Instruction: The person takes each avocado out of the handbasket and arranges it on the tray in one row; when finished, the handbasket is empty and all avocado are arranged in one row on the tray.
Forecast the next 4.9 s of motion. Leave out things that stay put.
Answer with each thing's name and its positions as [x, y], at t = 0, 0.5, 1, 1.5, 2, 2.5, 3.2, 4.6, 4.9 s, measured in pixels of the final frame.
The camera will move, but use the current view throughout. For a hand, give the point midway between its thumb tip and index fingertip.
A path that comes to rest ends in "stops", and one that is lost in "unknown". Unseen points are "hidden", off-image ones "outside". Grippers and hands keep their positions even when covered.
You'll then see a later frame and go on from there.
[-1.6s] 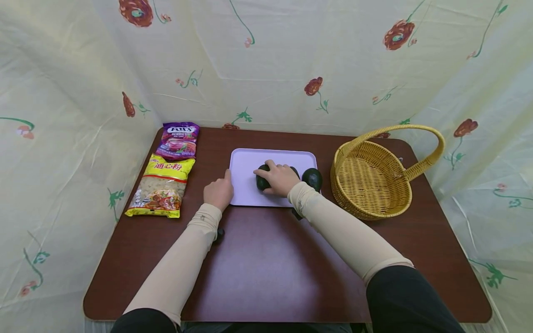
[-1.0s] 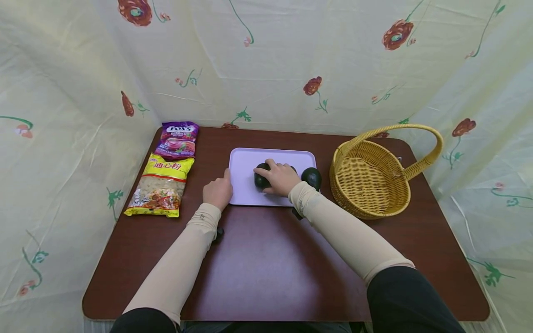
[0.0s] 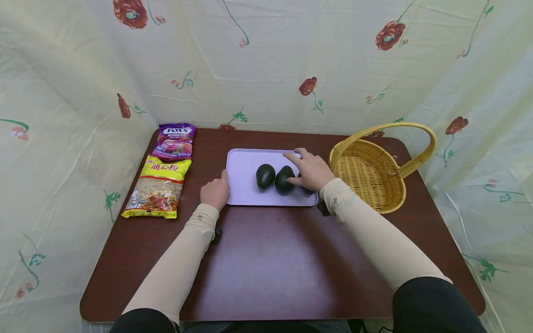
dark green avocado: [306, 185] [306, 185] [307, 179] [306, 179] [306, 178] [306, 178] [307, 179] [348, 182] [357, 181]
right hand: [283, 167] [301, 174] [300, 179] [299, 180] [300, 180] [300, 179] [301, 179] [341, 183] [350, 181]

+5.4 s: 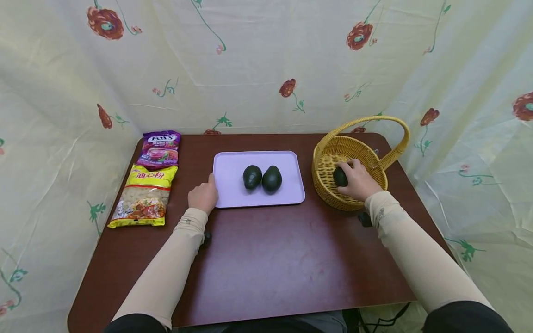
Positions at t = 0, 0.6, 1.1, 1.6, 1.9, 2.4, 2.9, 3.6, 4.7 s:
right hand: [338, 176] [335, 181] [334, 182] [334, 181] [335, 180] [334, 171] [312, 175] [290, 175] [263, 180]

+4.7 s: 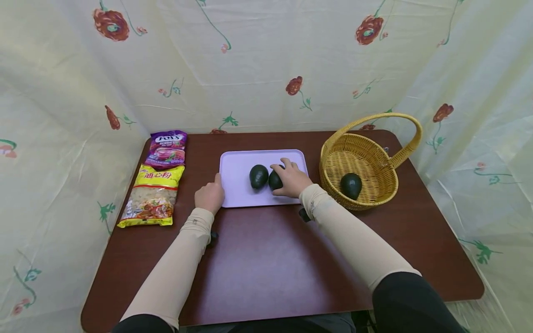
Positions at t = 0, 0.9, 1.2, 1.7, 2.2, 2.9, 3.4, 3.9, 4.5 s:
dark green avocado: [277, 179] [276, 177] [276, 178] [277, 177] [280, 177] [290, 180] [302, 183] [318, 182] [343, 176]
right hand: [270, 180] [269, 180] [269, 180] [270, 179] [273, 178] [283, 181] [294, 184] [310, 184] [335, 177]

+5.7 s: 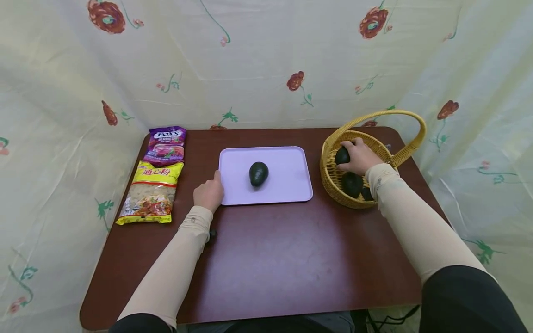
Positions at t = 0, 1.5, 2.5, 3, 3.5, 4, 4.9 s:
dark green avocado: [343, 155] [333, 164] [337, 165] stops
right hand: [339, 155] [329, 164] [335, 162] [341, 163] [337, 167] [307, 172] [254, 176]

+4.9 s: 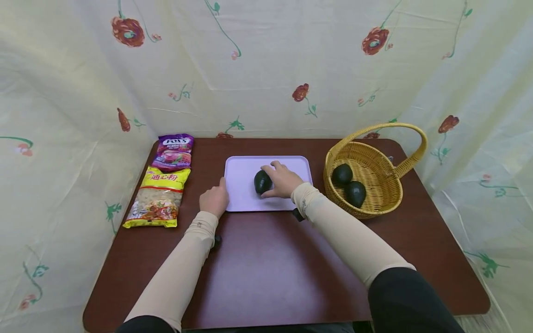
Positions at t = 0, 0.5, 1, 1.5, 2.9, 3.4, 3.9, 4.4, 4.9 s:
dark green avocado: [263, 182] [261, 182] [261, 182] [262, 182] [300, 184] [321, 183] [355, 175] [379, 181] [380, 191]
right hand: [260, 182] [253, 184] [253, 184] [254, 183] [293, 186] [314, 185] [349, 174] [373, 180] [374, 189]

